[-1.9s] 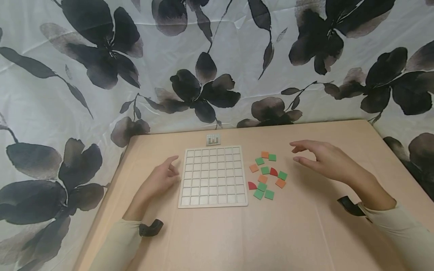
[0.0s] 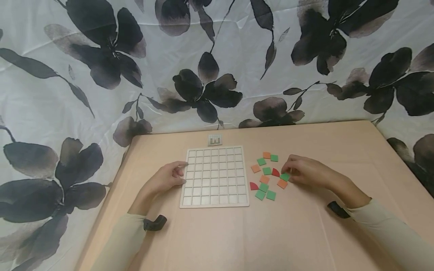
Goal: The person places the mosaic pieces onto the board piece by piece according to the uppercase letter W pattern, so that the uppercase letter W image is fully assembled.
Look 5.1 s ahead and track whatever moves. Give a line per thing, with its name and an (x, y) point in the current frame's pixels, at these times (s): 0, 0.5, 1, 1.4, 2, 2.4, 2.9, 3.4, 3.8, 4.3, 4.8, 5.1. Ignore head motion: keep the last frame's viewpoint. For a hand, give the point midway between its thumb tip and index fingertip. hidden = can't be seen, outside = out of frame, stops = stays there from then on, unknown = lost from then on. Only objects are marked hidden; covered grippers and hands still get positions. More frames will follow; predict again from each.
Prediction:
green square mosaic tile: (285, 177) (285, 176) (285, 175) (285, 174) (284, 172) (283, 171) (279, 166) (273, 165) (266, 163) (259, 161) (252, 160) (246, 160)
right hand: (286, 179) (287, 178) (286, 178) (286, 178) (285, 174) (283, 173) (279, 169) (272, 168) (266, 165) (259, 163) (251, 162) (245, 161)

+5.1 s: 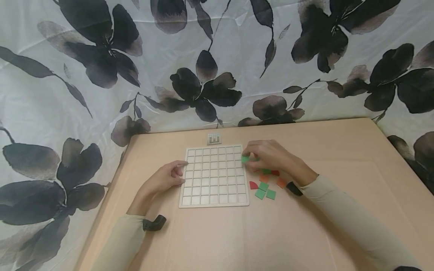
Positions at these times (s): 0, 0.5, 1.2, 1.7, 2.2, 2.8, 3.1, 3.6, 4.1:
green square mosaic tile: (245, 160) (237, 161) (232, 164) stops
right hand: (244, 161) (235, 163) (230, 165) (230, 166) (230, 166) (231, 165) (231, 165) (239, 160) (250, 165)

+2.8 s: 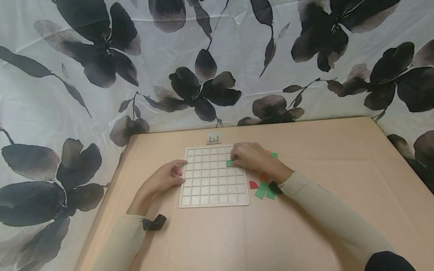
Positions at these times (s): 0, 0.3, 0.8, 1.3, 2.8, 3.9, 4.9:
orange square mosaic tile: (254, 168) (254, 168) (254, 168) (254, 168) (255, 167) (256, 167) (246, 168)
right hand: (231, 165) (231, 165) (239, 160) (250, 164) (254, 169) (254, 170) (244, 169)

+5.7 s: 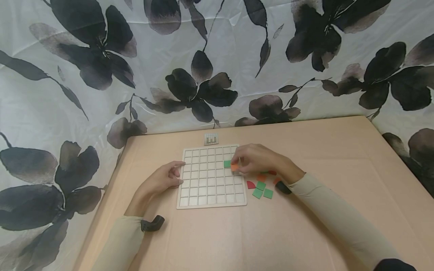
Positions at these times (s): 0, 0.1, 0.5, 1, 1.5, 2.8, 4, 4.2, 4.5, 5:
right hand: (234, 169) (234, 169) (230, 171) (229, 171) (229, 171) (231, 172) (230, 172) (230, 172) (231, 172) (243, 166)

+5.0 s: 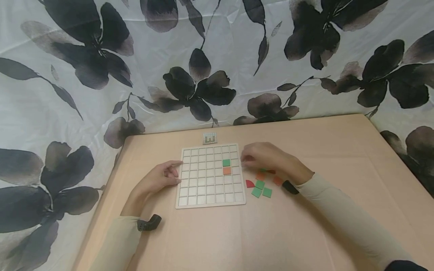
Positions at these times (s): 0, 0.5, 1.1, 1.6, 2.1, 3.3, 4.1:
right hand: (242, 165) (255, 164) (267, 159) stops

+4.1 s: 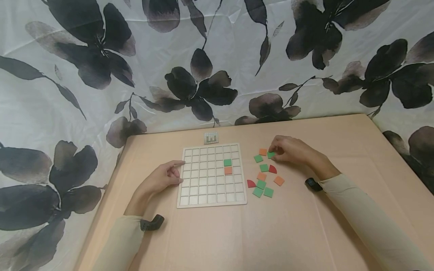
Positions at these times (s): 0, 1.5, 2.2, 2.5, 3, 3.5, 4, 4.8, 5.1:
green square mosaic tile: (271, 155) (264, 154) (256, 155) (252, 158) (245, 163) (237, 168) (232, 173) (230, 177) (231, 178)
right hand: (271, 157) (263, 157) (255, 158) (252, 160) (244, 166) (236, 170) (230, 175) (228, 179) (229, 179)

